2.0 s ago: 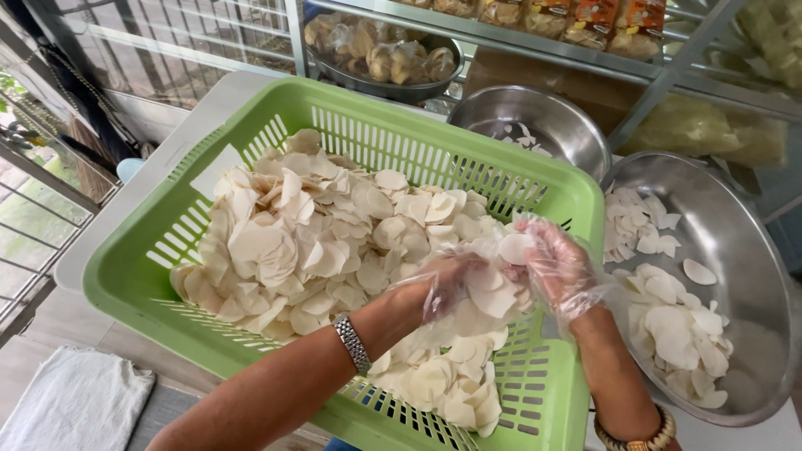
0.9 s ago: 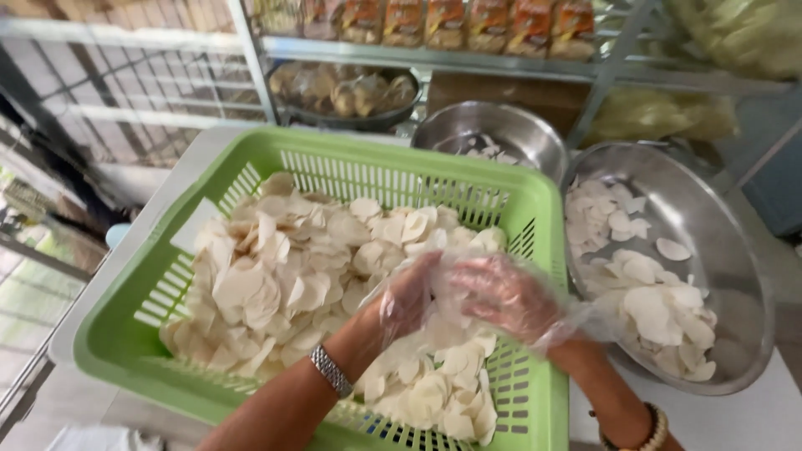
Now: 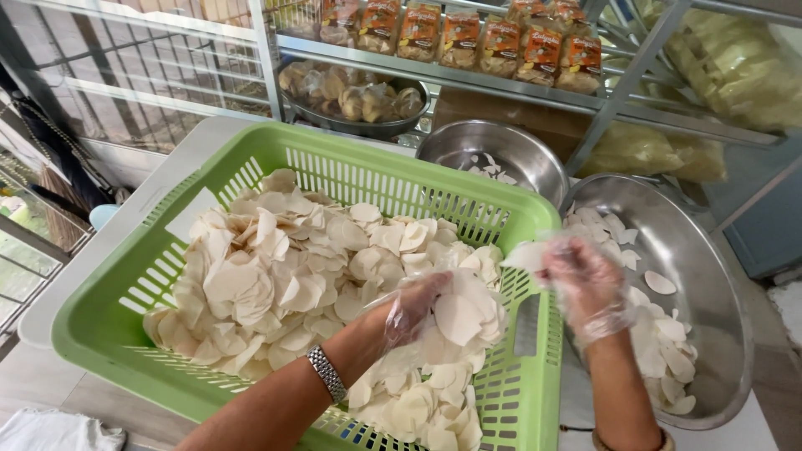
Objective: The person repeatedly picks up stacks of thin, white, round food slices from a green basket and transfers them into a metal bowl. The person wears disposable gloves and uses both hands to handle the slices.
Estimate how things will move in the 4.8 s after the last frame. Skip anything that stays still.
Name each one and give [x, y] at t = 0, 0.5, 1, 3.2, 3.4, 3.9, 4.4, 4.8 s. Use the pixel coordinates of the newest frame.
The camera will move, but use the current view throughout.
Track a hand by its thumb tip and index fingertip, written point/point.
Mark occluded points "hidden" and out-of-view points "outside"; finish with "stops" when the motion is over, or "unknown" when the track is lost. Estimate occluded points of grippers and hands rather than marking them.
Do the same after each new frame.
handful of white round slices: [466, 311] [487, 313] [475, 307] [476, 303] [469, 290] [431, 307] [442, 300] [433, 302]
left hand: [480, 272]/[466, 287] [482, 302]/[474, 303] [469, 249]/[478, 273] [441, 246]/[463, 268] [434, 237]/[469, 258] [386, 251]/[431, 275] [401, 252]/[442, 268] [400, 242]/[444, 267]
right hand: [541, 255]/[545, 244] [509, 278]/[521, 266] [498, 283]/[501, 271] [442, 154]/[422, 101] unknown

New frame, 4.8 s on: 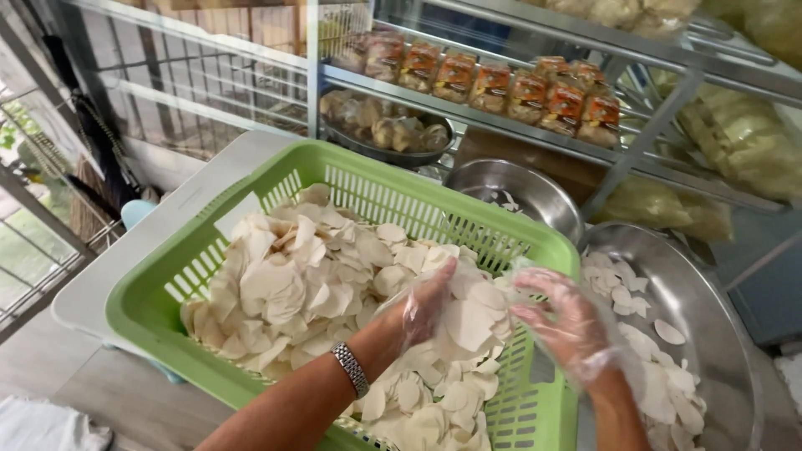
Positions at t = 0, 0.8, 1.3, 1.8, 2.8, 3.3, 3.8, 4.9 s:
handful of white round slices: [476, 313] [472, 315] [477, 286] [480, 266] [473, 281] [482, 296] [476, 310] [482, 302]
large round white slice: hidden hidden hidden [479, 248] [507, 288] hidden hidden hidden
large round white slice: hidden hidden hidden hidden hidden hidden [493, 295] [643, 370]
left hand: [452, 255]/[486, 283] [488, 272]/[470, 295] [478, 285]/[469, 280] [446, 215]/[464, 251] [450, 234]/[482, 264] [465, 260]/[502, 281] [476, 279]/[496, 310] [479, 263]/[496, 291]
right hand: [513, 315]/[512, 286] [595, 302]/[604, 291] [651, 309]/[634, 294] [482, 279]/[516, 231] [526, 299]/[534, 289] [681, 342]/[688, 344] [486, 322]/[506, 287] [662, 359]/[677, 366]

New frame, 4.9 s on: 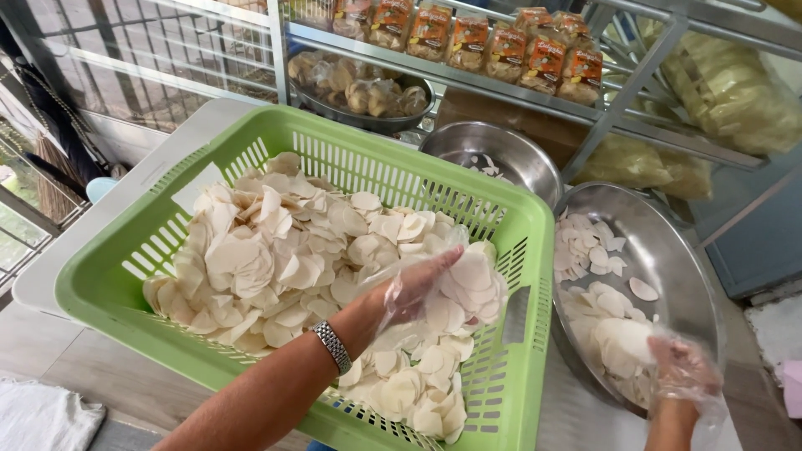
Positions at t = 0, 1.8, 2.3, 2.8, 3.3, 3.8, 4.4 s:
handful of white round slices: [471, 286] [477, 313] [469, 312] [477, 313] [471, 322] [465, 323] [458, 317]
small round white slice: hidden hidden hidden hidden [487, 288] [656, 250] hidden
left hand: [468, 246]/[485, 274] [474, 278]/[491, 288] [461, 261]/[473, 282] [471, 273]/[485, 285] [472, 305]/[468, 320] [458, 304]/[462, 307] [470, 304]/[465, 316]
right hand: [650, 330]/[664, 336] [635, 342]/[659, 333] [477, 307]/[484, 286] [511, 285]/[521, 279] [519, 296]/[523, 302] [659, 260]/[656, 267] [568, 301]/[539, 279]

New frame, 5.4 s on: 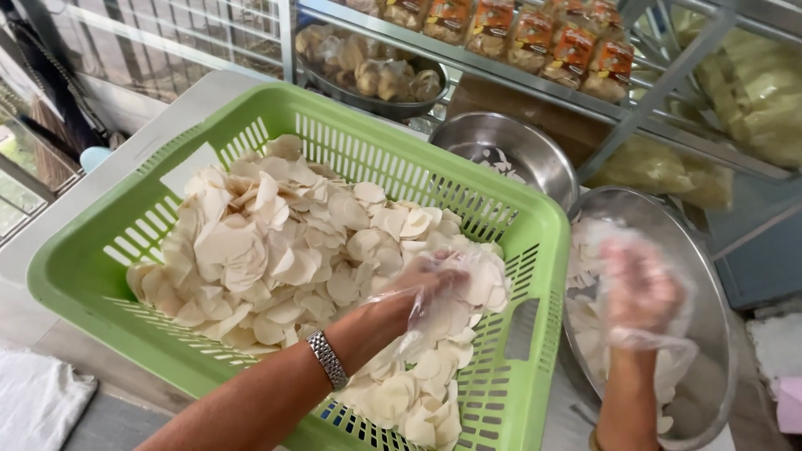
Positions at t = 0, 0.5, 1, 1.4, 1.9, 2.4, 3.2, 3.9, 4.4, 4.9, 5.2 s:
handful of white round slices: [476, 281] [465, 293] [481, 294] [455, 303] [470, 295] [468, 300] [470, 318] [460, 294] [462, 282] [470, 284] [469, 288]
large round white slice: hidden hidden hidden hidden hidden hidden hidden hidden hidden [498, 265] [550, 268]
left hand: [467, 281]/[461, 290] [466, 265]/[500, 270] [472, 266]/[487, 266] [463, 280]/[461, 268] [473, 303]/[487, 283] [464, 280]/[476, 289] [482, 296]/[487, 292] [478, 277]/[471, 285] [470, 263]/[485, 270] [463, 264]/[472, 258] [479, 288]/[474, 271]
right hand: [635, 250]/[621, 244] [498, 291]/[517, 270] [534, 276]/[540, 270] [490, 306]/[491, 294] [648, 258]/[658, 255] [616, 271]/[597, 273] [490, 300]/[497, 291] [562, 165]/[558, 163] [472, 303]/[477, 275] [514, 275]/[520, 261] [568, 281]/[577, 274]

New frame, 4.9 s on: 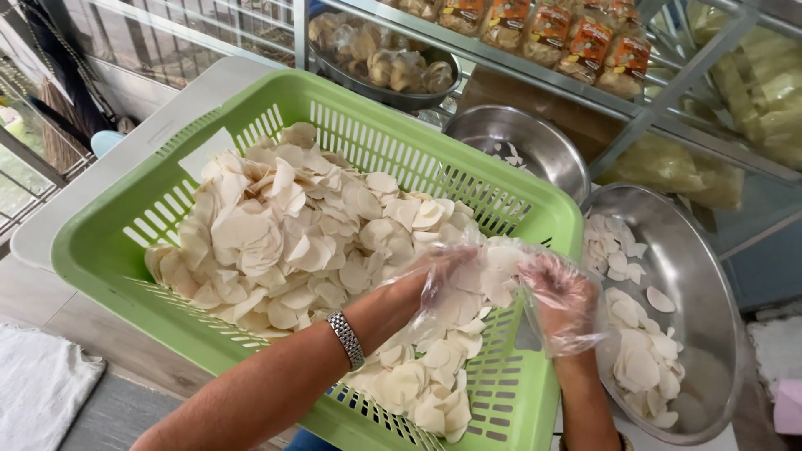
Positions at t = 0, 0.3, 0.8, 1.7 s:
large round white slice: [504, 259] [557, 265] hidden hidden
left hand: [470, 257]/[479, 252] [485, 283]/[479, 265] [468, 258]/[486, 263] [485, 279]/[472, 263]
right hand: [520, 271]/[527, 257] [575, 278]/[585, 271] [656, 362]/[686, 359] [503, 323]/[537, 293]

